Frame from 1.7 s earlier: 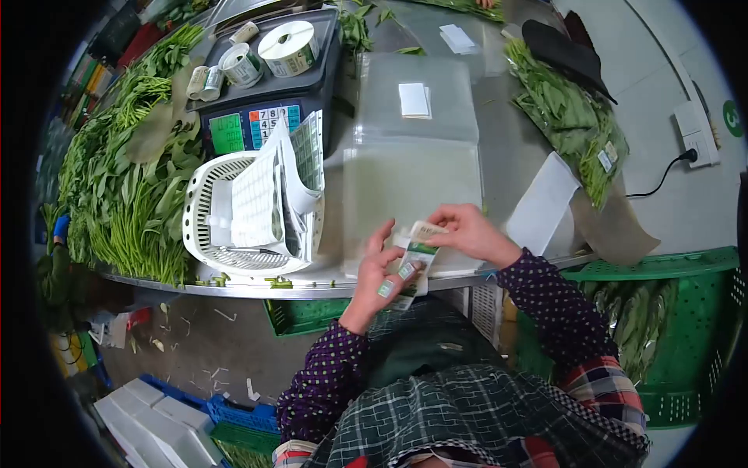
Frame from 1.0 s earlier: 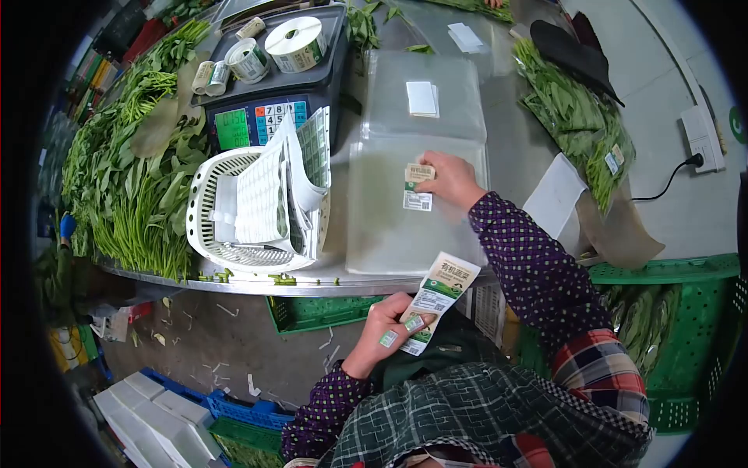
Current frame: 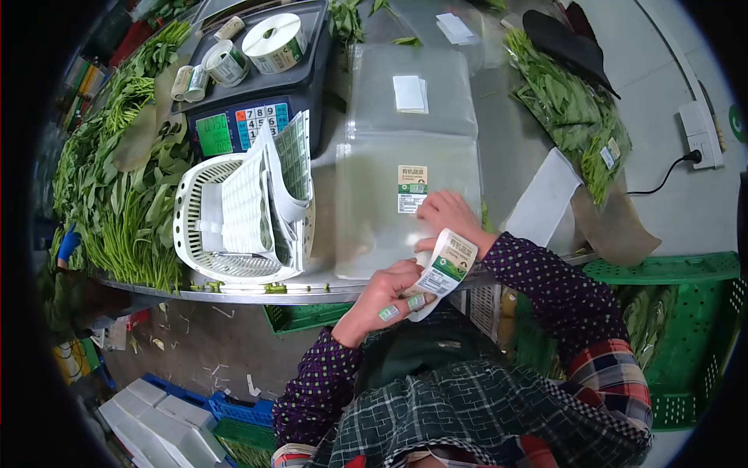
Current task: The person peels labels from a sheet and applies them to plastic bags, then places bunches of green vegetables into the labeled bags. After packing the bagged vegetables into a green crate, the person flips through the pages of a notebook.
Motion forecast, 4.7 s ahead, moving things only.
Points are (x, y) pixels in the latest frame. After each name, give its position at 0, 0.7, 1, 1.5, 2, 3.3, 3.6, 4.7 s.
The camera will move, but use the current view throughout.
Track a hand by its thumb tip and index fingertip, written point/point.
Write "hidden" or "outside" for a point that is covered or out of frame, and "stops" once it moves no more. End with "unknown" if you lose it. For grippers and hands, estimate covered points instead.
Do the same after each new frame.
label backing strip: (437, 278) (411, 269) (411, 273) (413, 293) (392, 285) (423, 284) (408, 266) (421, 284)
green and beige product label: (411, 188) (424, 111) hidden hidden hidden hidden hidden hidden
green and beige product label: (448, 263) (417, 227) (417, 231) (417, 184) (411, 195) (411, 195) hidden hidden
green and beige product label: (401, 286) (408, 280) (406, 282) (420, 271) (392, 249) (423, 274) (411, 239) (430, 173)
small green sticker: (416, 302) (402, 260) (402, 265) (399, 305) (383, 289) hidden hidden hidden
small green sticker: (388, 312) (382, 278) (384, 284) (378, 326) (368, 312) (376, 322) (379, 288) (386, 324)
clear plastic bag: (408, 205) (422, 102) hidden hidden hidden hidden hidden hidden
clear plastic bag: hidden (407, 206) (407, 206) (407, 206) (407, 206) (408, 211) (409, 120) hidden
left hand: (430, 302)/(430, 290) (414, 258)/(414, 250) (415, 259)/(411, 246) (413, 297)/(408, 296) (394, 280)/(394, 278) (419, 302)/(419, 299) (409, 268)/(407, 267) (417, 299)/(412, 300)
right hand: (420, 228)/(425, 218) (471, 69)/(470, 75) (423, 226)/(420, 211) (420, 174)/(424, 156) (399, 284)/(396, 270) (420, 220)/(425, 215) (445, 131)/(449, 135) (437, 156)/(435, 146)

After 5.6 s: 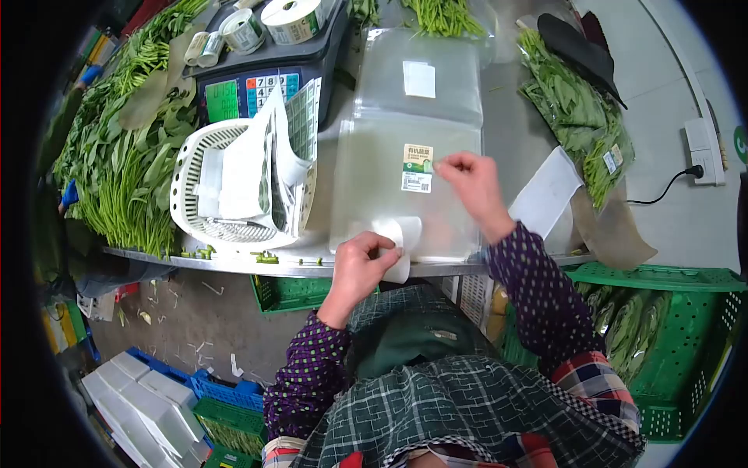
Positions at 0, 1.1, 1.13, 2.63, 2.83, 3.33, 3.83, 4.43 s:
label backing strip: (400, 246) (412, 256) (420, 257) hidden hidden hidden hidden hidden
stack of clear plastic bags: hidden hidden hidden (373, 383) (354, 418) (346, 356) (393, 331) (441, 318)
left hand: (395, 252)/(388, 246) (407, 259)/(407, 251) (407, 262)/(407, 254) (348, 330)/(358, 293) (315, 350)/(329, 323) (324, 388)/(314, 372) (374, 346)/(375, 342) (419, 326)/(425, 319)
right hand: (430, 178)/(429, 176) (422, 207)/(421, 197) (421, 209)/(421, 199) (497, 435)/(497, 438) (465, 457)/(464, 458) (419, 339)/(413, 327) (439, 347)/(440, 337) (474, 331)/(483, 318)

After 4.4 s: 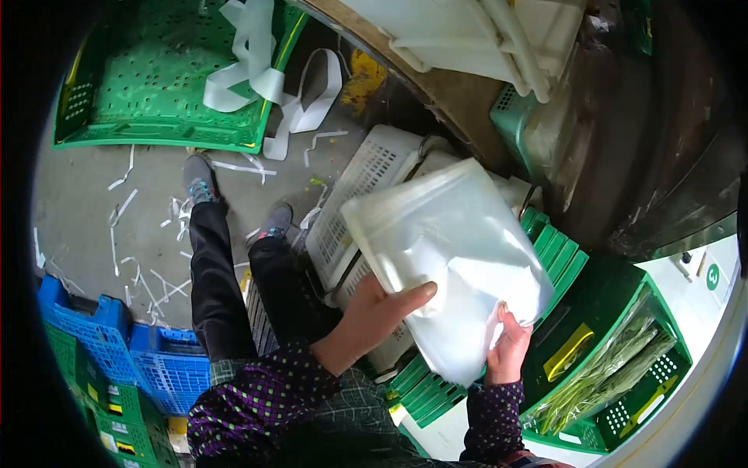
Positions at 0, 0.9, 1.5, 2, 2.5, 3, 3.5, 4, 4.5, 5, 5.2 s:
stack of clear plastic bags: (450, 267) (496, 238) hidden hidden hidden hidden hidden hidden hidden hidden hidden
long white backing paper strips: (251, 68) (251, 68) (251, 68) (251, 68) (248, 60) (241, 71) (196, 123) (147, 376) hidden hidden hidden
left hand: (430, 285)/(429, 265) (394, 291)/(385, 216) (230, 280)/(218, 255) (245, 306)/(229, 298) (241, 298)/(228, 288) (249, 210)/(235, 200) (195, 190)/(183, 186) (112, 425)/(102, 413) unknown
right hand: (500, 310)/(511, 289) (523, 294)/(515, 282) (620, 111)/(615, 92) (380, 118)/(375, 123) (259, 99)/(273, 100) (226, 40)/(246, 18) (182, 153)/(182, 139) unknown

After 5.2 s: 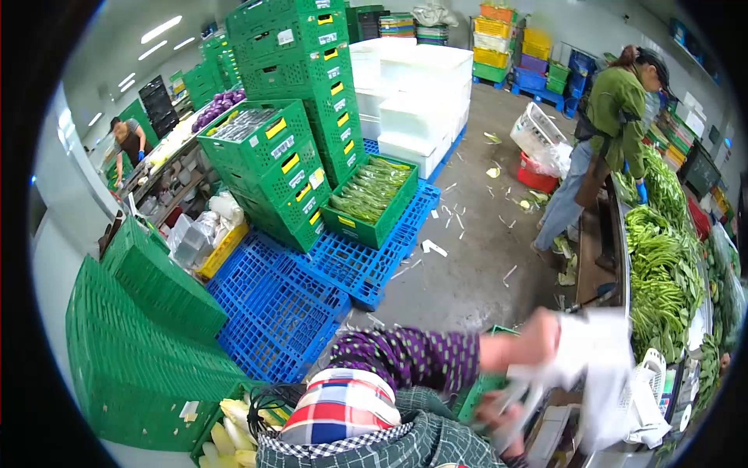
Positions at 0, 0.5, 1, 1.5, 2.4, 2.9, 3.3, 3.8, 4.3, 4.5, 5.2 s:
long white backing paper strips: (579, 363) (558, 347) (487, 406) (506, 451) hidden hidden hidden hidden hidden hidden hidden
empty green crate: (489, 386) (489, 386) (489, 386) (489, 386) (489, 386) (497, 384) (499, 364) (459, 339) (341, 309) (282, 294) (230, 321)
left hand: (570, 358)/(568, 349) (542, 362)/(545, 350) (505, 409)/(510, 398) (498, 440)/(509, 430) (461, 390)/(457, 381) (440, 410)/(442, 393) (447, 403)/(438, 390) (411, 353)/(430, 356) (302, 352)/(325, 337) (243, 344)/(262, 327) (293, 372)/(304, 368)
right hand: (507, 416)/(510, 407) (493, 432)/(501, 415) (519, 437)/(512, 413) (528, 445)/(534, 440) (536, 376)/(535, 380) (463, 395)/(467, 396) (511, 379)/(509, 375) (475, 327)/(472, 324) (293, 276)/(308, 281) (227, 269)/(243, 271) (210, 304)/(202, 294)

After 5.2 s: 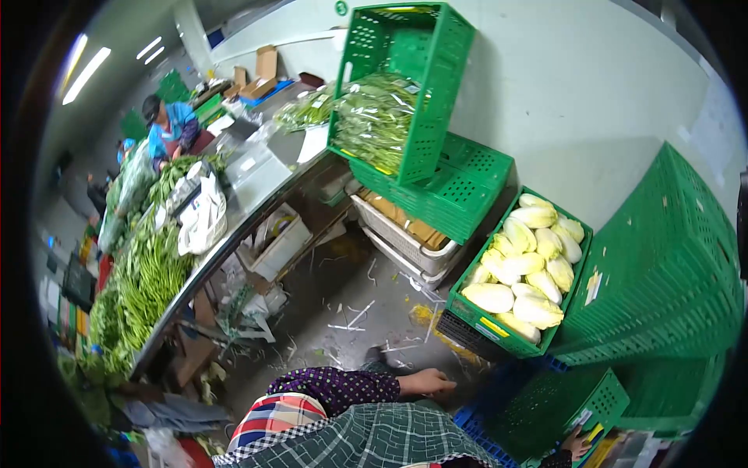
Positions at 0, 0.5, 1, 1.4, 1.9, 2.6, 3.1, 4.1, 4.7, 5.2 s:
empty green crate: (561, 415) (514, 405) (514, 405) hidden hidden hidden hidden hidden hidden hidden
white paper sheet: (313, 143) (313, 143) (313, 143) (313, 143) (313, 143) (322, 138) (297, 195) hidden hidden hidden
bag of leafy greens: (309, 110) (309, 110) (309, 110) (309, 110) (309, 110) (309, 110) (309, 110) (309, 110) (309, 110) (334, 100)
left hand: (455, 384)/(446, 389) (376, 337)/(382, 329) (287, 254)/(290, 252) (189, 106)/(175, 89) unknown

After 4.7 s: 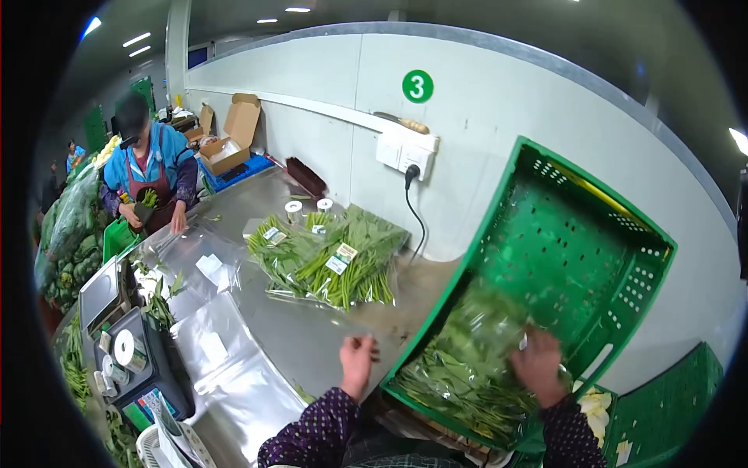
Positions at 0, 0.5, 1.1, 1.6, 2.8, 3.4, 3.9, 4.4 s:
bag of leafy greens: (351, 257) (354, 255) (567, 198) (494, 342) (487, 353) (487, 353) hidden hidden
bag of leafy greens: hidden hidden (373, 264) (373, 264) (359, 254) (570, 223) (504, 312) (500, 294)
brown sheet: (411, 298) (411, 298) (411, 298) (411, 298) (403, 303) (329, 345) stops
left hand: (372, 337)/(370, 339) (335, 272)/(338, 276) (528, 352)/(541, 338) (378, 317)/(370, 315) (353, 263)/(351, 261) (542, 376)/(546, 369) (327, 296)/(328, 300) (289, 271)/(289, 274)
right hand: (521, 348)/(528, 332) (506, 359)/(514, 333) (600, 324)/(610, 264) (549, 339)/(544, 317) (485, 358)/(491, 334) (594, 290)/(600, 252) (546, 333)/(548, 301) (548, 332)/(555, 304)

